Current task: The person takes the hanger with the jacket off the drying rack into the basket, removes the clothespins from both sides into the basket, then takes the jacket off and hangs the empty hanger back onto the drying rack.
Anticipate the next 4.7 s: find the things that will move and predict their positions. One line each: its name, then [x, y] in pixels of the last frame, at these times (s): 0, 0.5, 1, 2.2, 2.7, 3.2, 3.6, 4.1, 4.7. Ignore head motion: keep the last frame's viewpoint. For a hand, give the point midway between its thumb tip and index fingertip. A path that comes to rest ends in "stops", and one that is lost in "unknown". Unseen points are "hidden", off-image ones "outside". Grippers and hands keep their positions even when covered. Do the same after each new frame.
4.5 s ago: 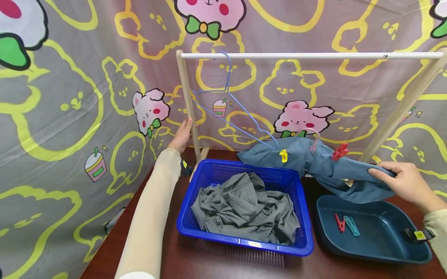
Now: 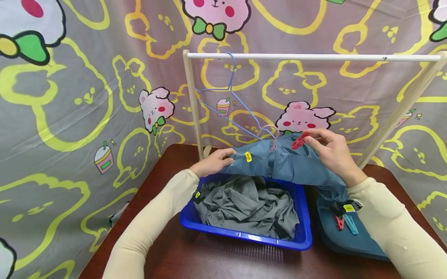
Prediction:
blue jacket: [290, 161] [291, 161] [292, 158] [293, 156] [293, 156] [294, 156] [295, 156] [287, 152] [313, 158]
pink hanger: [275, 143] [272, 139] [269, 135] [266, 131] [269, 132] [271, 133] [273, 132] [281, 134] [286, 131]
red clothespin: [300, 141] [324, 151] [360, 169] [364, 221] [360, 224] [365, 226] stops
yellow clothespin: [248, 157] [246, 151] [244, 145] [241, 140] [244, 143] [247, 142] [249, 143] [256, 144] [260, 149]
left hand: [236, 158] [235, 156] [233, 153] [232, 150] [233, 150] [235, 150] [237, 150] [242, 151] [245, 154]
right hand: [305, 136] [330, 144] [363, 161] [361, 214] [357, 217] [357, 208] [332, 199] [289, 163] [262, 149]

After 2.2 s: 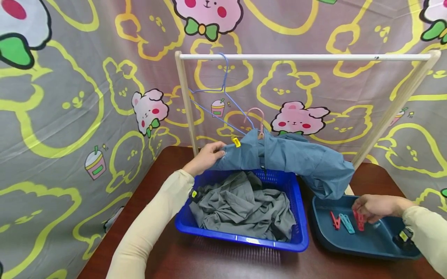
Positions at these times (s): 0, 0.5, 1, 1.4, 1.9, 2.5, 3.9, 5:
blue jacket: [288, 157] [288, 157] [289, 157] [290, 157] [282, 153] [308, 158] [286, 167] [291, 156]
pink hanger: [261, 132] [264, 133] [266, 134] [268, 133] [276, 135] [280, 132] [280, 130] [271, 133]
yellow clothespin: [236, 142] [239, 144] [241, 144] [244, 144] [251, 146] [254, 151] [261, 152] [319, 183]
left hand: [227, 151] [228, 152] [230, 152] [232, 152] [237, 153] [240, 156] [239, 155] [234, 150]
right hand: [357, 213] [352, 216] [352, 207] [327, 199] [284, 164] [256, 151] [262, 148] [319, 178]

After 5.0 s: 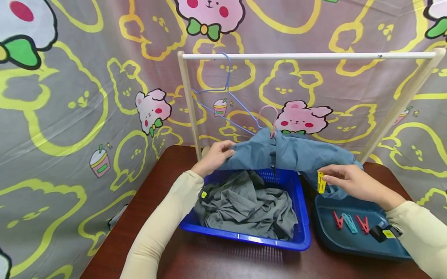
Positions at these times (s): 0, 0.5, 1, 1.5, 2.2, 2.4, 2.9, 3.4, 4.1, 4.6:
pink hanger: [273, 133] [271, 131] [272, 131] [272, 131] [272, 130] [273, 130] [274, 132] [275, 134] [264, 138] [259, 140]
yellow clothespin: [321, 182] [334, 204] [336, 222] [333, 227] stops
right hand: [321, 177] [329, 199] [329, 216] [331, 223] [331, 211] [326, 194] [317, 142] [305, 144] [307, 149] [305, 150]

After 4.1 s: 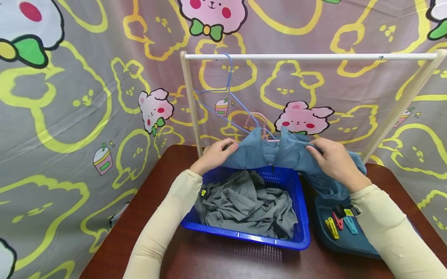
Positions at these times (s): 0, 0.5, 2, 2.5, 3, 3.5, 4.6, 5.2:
pink hanger: [265, 137] [260, 140] [255, 136] [254, 139] [256, 138] stops
left hand: [239, 145] [245, 148] [236, 142] [244, 138] [239, 138] [240, 140] [233, 138] [234, 137]
right hand: [308, 149] [306, 149] [310, 146] [305, 149] [316, 147] [316, 145] [323, 145] [323, 151]

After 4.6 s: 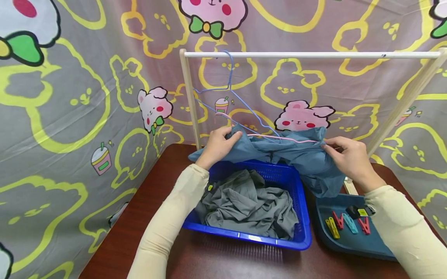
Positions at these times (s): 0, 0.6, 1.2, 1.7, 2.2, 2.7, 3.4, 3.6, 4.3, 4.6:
blue jacket: [286, 153] [287, 153] [288, 155] [288, 155] [288, 156] [280, 156] [276, 157] [276, 160] [276, 166] [273, 170]
pink hanger: [258, 136] [259, 136] [259, 136] [260, 136] [259, 136] [261, 138] [264, 140] [265, 142] [269, 149] [268, 150]
left hand: [233, 137] [234, 136] [233, 136] [235, 136] [234, 136] [235, 133] [237, 134] [239, 135] [248, 143] [249, 143]
right hand: [324, 145] [325, 150] [327, 156] [320, 155] [315, 159] [310, 172] [289, 187] [285, 194] [277, 210] [281, 187]

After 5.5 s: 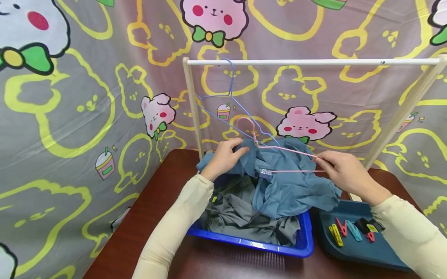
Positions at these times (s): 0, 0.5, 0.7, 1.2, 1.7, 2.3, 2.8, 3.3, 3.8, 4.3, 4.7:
blue jacket: [278, 177] [278, 177] [279, 178] [278, 178] [275, 177] [273, 179] [269, 179] stops
pink hanger: [269, 156] [278, 156] [284, 155] [295, 155] [313, 150] [321, 156] [327, 155] [328, 152] [329, 145] [339, 121] [340, 105]
left hand: [242, 150] [233, 154] [231, 156] [225, 163] [228, 173] [238, 203] [238, 202] [205, 132] [199, 126] [198, 130] [198, 130]
right hand: [315, 163] [330, 162] [337, 162] [354, 164] [380, 162] [386, 170] [393, 170] [396, 169] [398, 162] [409, 142] [406, 128]

